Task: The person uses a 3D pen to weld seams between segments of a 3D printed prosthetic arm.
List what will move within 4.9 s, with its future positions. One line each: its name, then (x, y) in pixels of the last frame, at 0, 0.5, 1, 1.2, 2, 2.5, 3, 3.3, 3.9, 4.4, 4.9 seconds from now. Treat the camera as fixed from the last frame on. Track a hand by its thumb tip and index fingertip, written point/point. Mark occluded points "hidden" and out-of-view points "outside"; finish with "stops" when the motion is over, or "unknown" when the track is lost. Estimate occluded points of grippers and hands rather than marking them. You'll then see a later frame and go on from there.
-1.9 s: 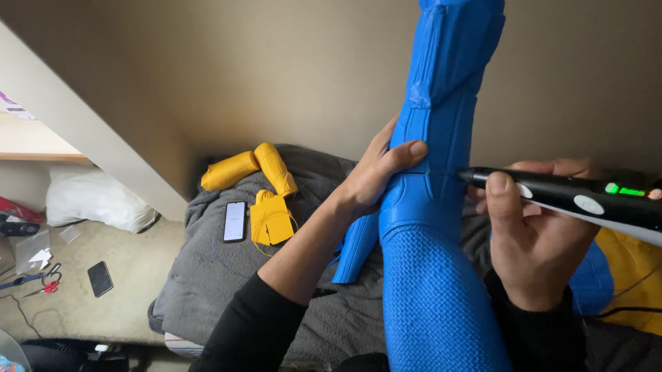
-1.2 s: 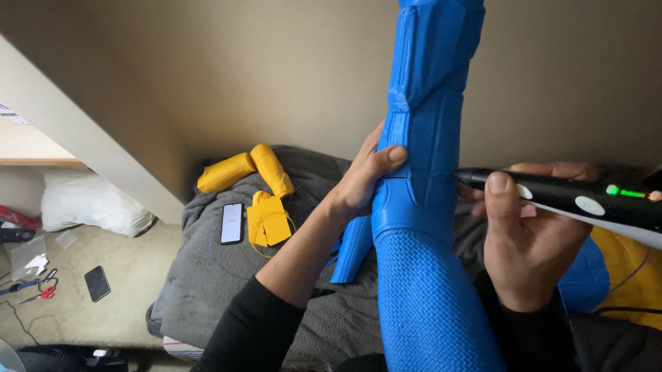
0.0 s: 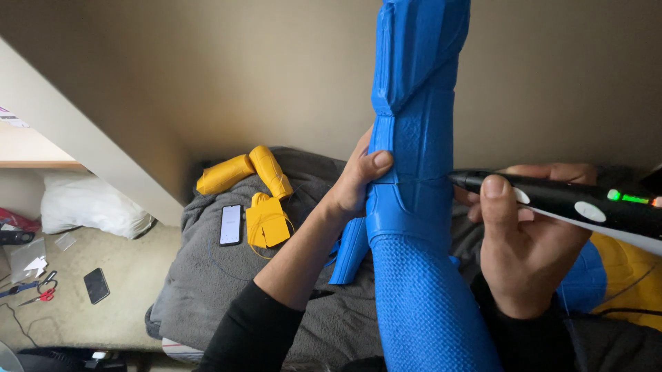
black and white 3D pen: (573, 205) (561, 209) (551, 216) (549, 224) (573, 211) (576, 207) (576, 212) (578, 210) (581, 204) (570, 211) (553, 217)
right hand: (494, 177)/(523, 172) (483, 182)/(515, 174) (469, 182)/(504, 175) (470, 185)/(506, 178) (495, 182)/(520, 181) (503, 181)/(522, 186) (497, 181)/(526, 181) (500, 178)/(527, 175) (499, 177)/(528, 176) (487, 179)/(520, 176) (474, 184)/(510, 178)

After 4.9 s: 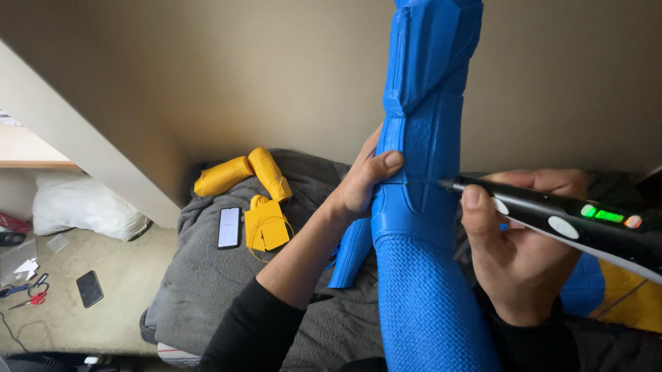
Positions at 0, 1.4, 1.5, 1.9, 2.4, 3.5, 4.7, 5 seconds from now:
blue 3D printed arm: (420, 174) (406, 177) (406, 178) (409, 179) (411, 180) (405, 187) stops
black and white 3D pen: (553, 219) (573, 212) (575, 214) (586, 213) (583, 221) (580, 232) (562, 252) (577, 243)
left hand: (397, 159)/(414, 109) (375, 161)/(396, 116) (375, 164)/(396, 118) (370, 159)/(401, 129) (417, 188)/(399, 127) (408, 167)/(382, 123) (406, 167)/(384, 120) (406, 171)/(380, 118)
right hand: (474, 185)/(510, 180) (489, 183)/(519, 183) (490, 182)/(516, 184) (500, 185)/(516, 182) (501, 187)/(521, 186) (497, 197)/(522, 194) (471, 210)/(520, 198) (485, 205)/(521, 199)

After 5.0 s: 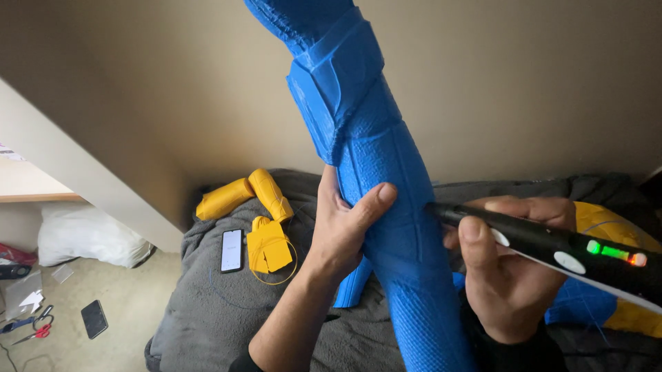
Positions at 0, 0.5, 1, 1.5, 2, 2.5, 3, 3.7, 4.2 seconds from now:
black and white 3D pen: (556, 252) (569, 236) (572, 239) (561, 251) (541, 257) (514, 272) (538, 264) (575, 228) (572, 241)
left hand: (390, 188)/(365, 136) (390, 188)/(366, 136) (391, 187)/(369, 135) (395, 185)/(375, 134) (397, 185)/(371, 135) (402, 187)/(374, 132) (417, 216)/(373, 134) (397, 218)/(370, 139) (380, 223)/(361, 147)
right hand: (467, 218)/(502, 210) (480, 206)/(510, 202) (484, 207)/(512, 204) (469, 220)/(509, 206) (451, 225)/(494, 208) (434, 236)/(482, 218) (454, 230)/(499, 215) (492, 214)/(510, 216) (477, 212)/(506, 205)

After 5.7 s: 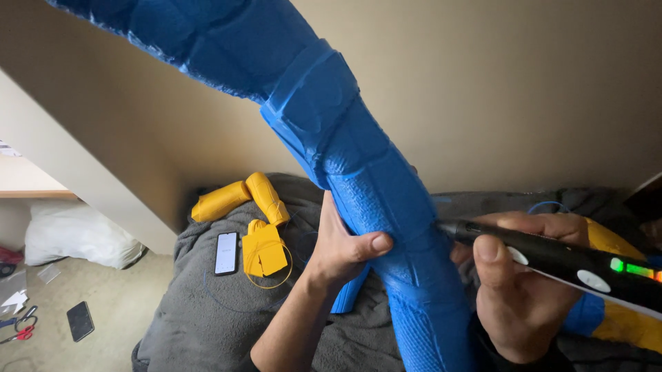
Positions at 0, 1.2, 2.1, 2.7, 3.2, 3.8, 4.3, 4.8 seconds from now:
blue 3D printed arm: (394, 230) (396, 237) (400, 248) (402, 246) (399, 244) (400, 241) (399, 246) (396, 249)
black and white 3D pen: (577, 268) (595, 274) (601, 289) (597, 300) (586, 308) (559, 337) (574, 329) (588, 308)
left hand: (388, 241)/(376, 154) (385, 253)/(402, 167) (375, 280)/(381, 163) (371, 276)/(379, 160) (369, 274)/(375, 159) (371, 271)/(375, 160) (371, 277)/(374, 159) (365, 281)/(369, 163)
right hand: (479, 237)/(518, 221) (493, 241)/(531, 226) (497, 252)/(527, 237) (491, 269)/(522, 242) (478, 283)/(481, 271) (450, 302)/(487, 273) (474, 286)/(495, 276) (476, 269)/(486, 251)

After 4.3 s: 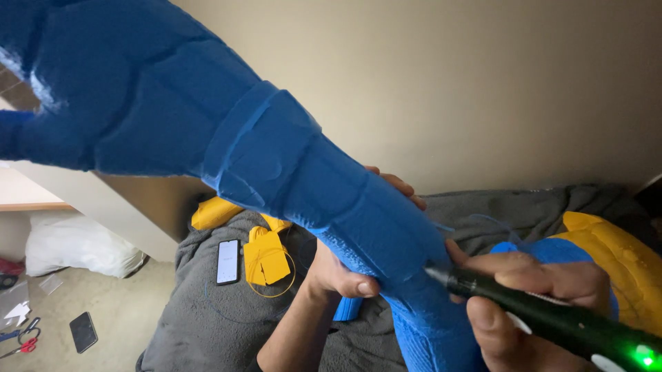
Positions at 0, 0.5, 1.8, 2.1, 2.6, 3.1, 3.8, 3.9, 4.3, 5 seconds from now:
blue 3D printed arm: (401, 252) (398, 256) (390, 252) (388, 255) (391, 259) stops
black and white 3D pen: (584, 335) (599, 312) (593, 269) (594, 276) (598, 272) (597, 280) (598, 275) (594, 279) (602, 281) (600, 284)
left hand: (374, 286)/(373, 163) (367, 291)/(368, 167) (351, 280)/(368, 187) (351, 281)/(366, 187) (349, 285)/(368, 187) (347, 283)/(368, 189) (347, 289)/(368, 190) (343, 288)/(361, 187) (347, 285)/(367, 189) (349, 293)/(362, 189)
right hand: (480, 291)/(501, 280) (481, 274)/(491, 254) (478, 256)/(508, 235) (474, 260)/(504, 238) (482, 255)/(515, 235) (484, 264)/(509, 236) (484, 263)/(508, 231) (478, 273)/(501, 246) (476, 273)/(503, 251) (471, 269)/(501, 249)

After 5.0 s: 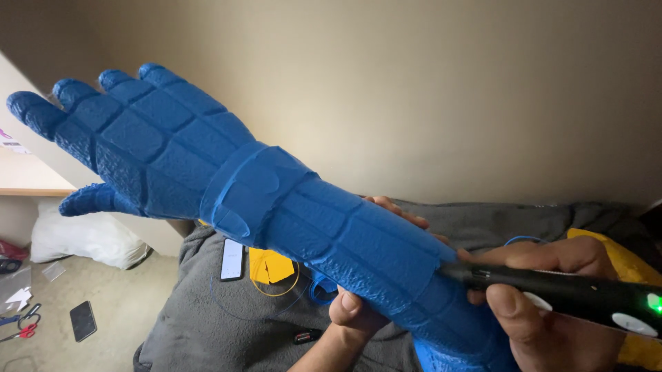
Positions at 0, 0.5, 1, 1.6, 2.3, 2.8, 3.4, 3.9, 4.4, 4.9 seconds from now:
blue 3D printed arm: (404, 270) (405, 269) (406, 272) (410, 272) stops
black and white 3D pen: (610, 304) (613, 313) (610, 297) (611, 322) (616, 291) (620, 303) (622, 282) (613, 296) (613, 279) (613, 281)
left hand: (360, 300)/(374, 198) (361, 299)/(380, 200) (360, 299)/(380, 199) (365, 298)/(381, 200) (362, 303)/(389, 210) (368, 297)/(388, 203) stops
right hand: (480, 282)/(511, 263) (490, 294)/(522, 280) (498, 278)/(524, 251) (501, 307)/(526, 280) (501, 278)/(524, 259) (503, 288)/(525, 268) (495, 276)/(501, 269) (498, 288)/(515, 267) (501, 278)/(526, 250) (499, 278)/(528, 253)

